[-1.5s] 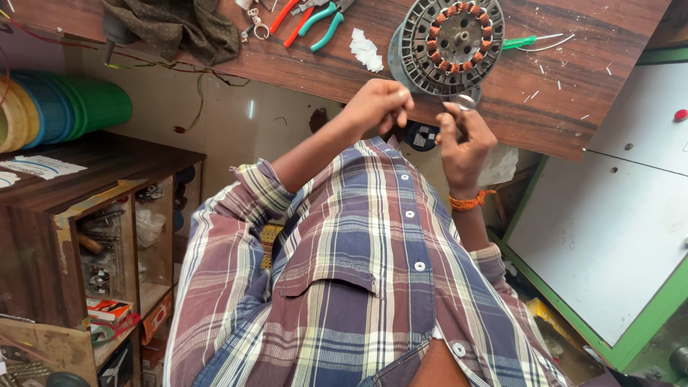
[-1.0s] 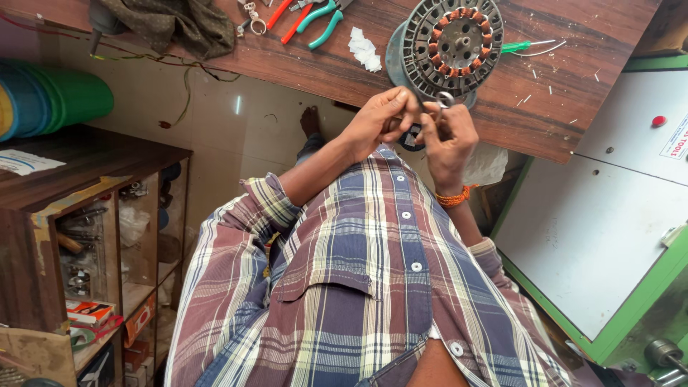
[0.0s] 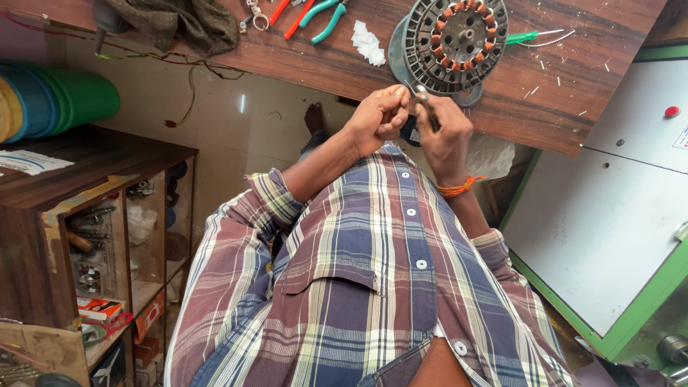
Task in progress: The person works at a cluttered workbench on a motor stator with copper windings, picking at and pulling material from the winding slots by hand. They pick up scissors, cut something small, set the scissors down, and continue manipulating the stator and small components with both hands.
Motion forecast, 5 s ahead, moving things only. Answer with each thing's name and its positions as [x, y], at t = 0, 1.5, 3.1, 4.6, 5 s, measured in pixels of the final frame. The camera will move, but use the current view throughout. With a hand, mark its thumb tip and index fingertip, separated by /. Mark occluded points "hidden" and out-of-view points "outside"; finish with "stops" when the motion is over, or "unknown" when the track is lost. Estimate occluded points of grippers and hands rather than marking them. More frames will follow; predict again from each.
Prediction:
steel scissors: [424, 102] [518, 115] [519, 92] stops
round motor stator with copper windings: [459, 39] [459, 39] [459, 39] [459, 39] [448, 58]
left hand: [401, 93]/[402, 102] [338, 33]/[349, 28] [553, 167]/[545, 150] outside outside/[429, 21]
right hand: [425, 103]/[427, 93] [531, 89]/[525, 88] unknown

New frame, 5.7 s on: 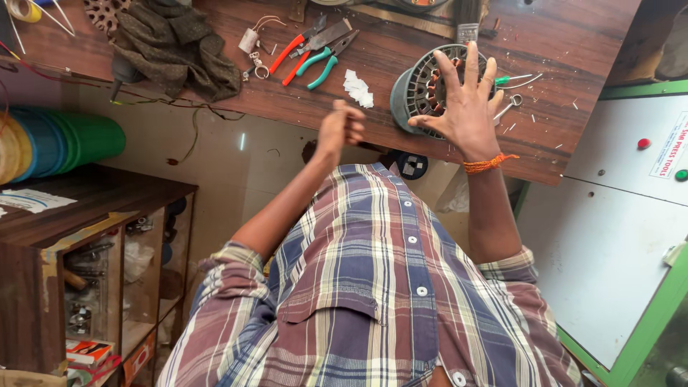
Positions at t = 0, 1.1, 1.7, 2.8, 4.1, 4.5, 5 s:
round motor stator with copper windings: [448, 89] [447, 91] [431, 102] stops
pile of small white insulation pieces: [358, 89] [347, 74] [341, 86] stops
left hand: [337, 95]/[361, 113] [362, 74]/[371, 55] [394, 90]/[394, 94] [440, 135]/[491, 82] [453, 125]/[456, 124] [453, 121]/[455, 119] [454, 115]/[454, 111]
right hand: [413, 123]/[442, 51] [534, 160]/[534, 154] [446, 129]/[465, 129] [476, 111]/[478, 119] [483, 115]/[483, 124] [476, 142]/[476, 128] [458, 117]/[466, 113]

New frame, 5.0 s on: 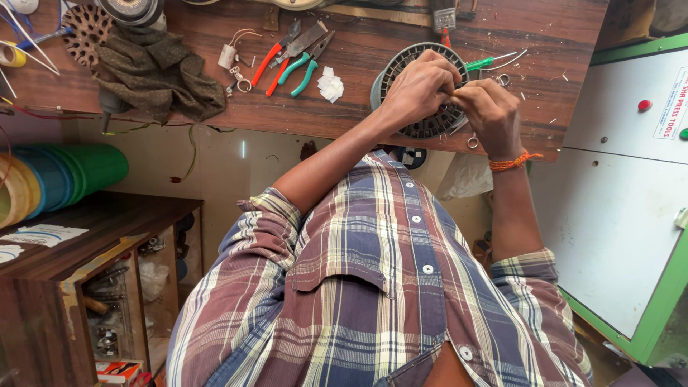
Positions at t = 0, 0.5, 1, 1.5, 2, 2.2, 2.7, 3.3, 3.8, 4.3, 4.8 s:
right hand: [450, 98]/[457, 93] [458, 93]/[462, 86] [462, 98]/[458, 94] [461, 93]/[457, 100] [456, 100]/[461, 87] [456, 95]/[462, 91] [473, 92]/[471, 83] [486, 85]/[463, 101] [458, 101]/[464, 91] [470, 95]/[465, 102] [456, 99]/[464, 90]

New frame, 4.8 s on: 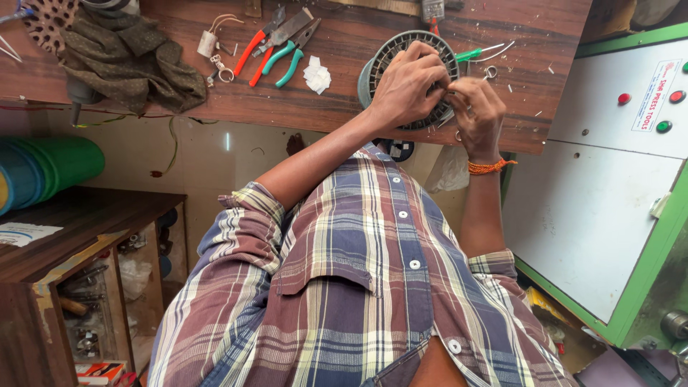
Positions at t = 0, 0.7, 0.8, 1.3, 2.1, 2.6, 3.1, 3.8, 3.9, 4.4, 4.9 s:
left hand: [442, 91]/[442, 84] [440, 96]/[439, 89] [441, 96]/[439, 89] [439, 100]/[438, 94] [435, 99]/[434, 94] [432, 101]/[433, 96] [435, 103]/[435, 94] [434, 103]/[433, 96] [434, 105]/[433, 97] [436, 101]/[433, 95] [431, 99]/[431, 93]
right hand: [445, 91]/[452, 82] [445, 97]/[454, 87] [445, 96]/[453, 91] [456, 100]/[461, 87] [447, 101]/[458, 89] [460, 96]/[444, 104] [442, 102]/[447, 101] [440, 103]/[448, 98] [442, 100]/[441, 102] [453, 103]/[454, 91] [435, 99]/[443, 94]

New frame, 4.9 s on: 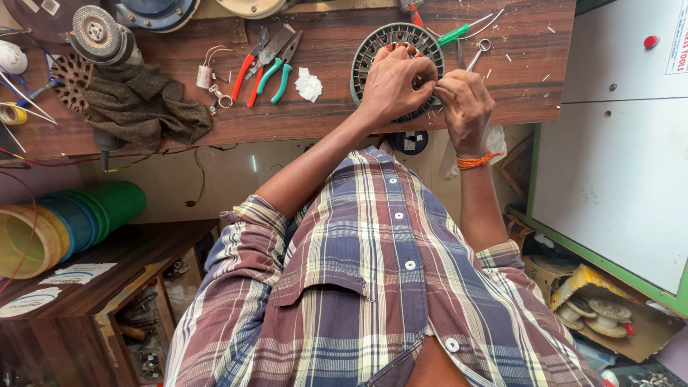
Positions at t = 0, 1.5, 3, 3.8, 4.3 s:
left hand: [431, 85]/[429, 79] [432, 93]/[430, 88] [432, 100]/[430, 94] [429, 103]/[427, 98] [430, 108]/[428, 102]
right hand: [433, 84]/[440, 77] [436, 97]/[444, 88] [455, 90]/[459, 82] [449, 96]/[452, 88] [445, 104]/[440, 116]

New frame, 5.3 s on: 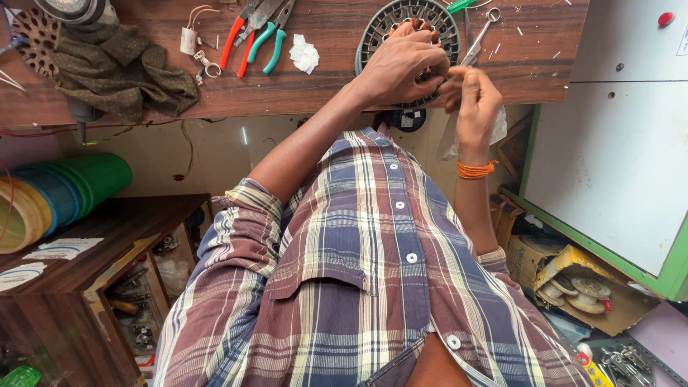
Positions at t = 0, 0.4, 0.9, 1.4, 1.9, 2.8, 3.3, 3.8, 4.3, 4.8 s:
left hand: [437, 78]/[435, 73] [439, 77]/[438, 73] [440, 79]/[439, 75] [439, 83]/[441, 74] [436, 85]/[438, 76] [442, 89]/[443, 79] [442, 81]/[446, 68] [443, 68]/[447, 58] [440, 70]/[443, 58] [430, 67]/[433, 57]
right hand: [468, 72]/[454, 74] [444, 79]/[455, 74] [447, 82]/[458, 70] [463, 79]/[445, 86] [450, 81]/[446, 84] [460, 81]/[442, 93] [451, 76]/[457, 73] [449, 64]/[459, 52] [461, 55]/[447, 63] [439, 67]/[446, 57]

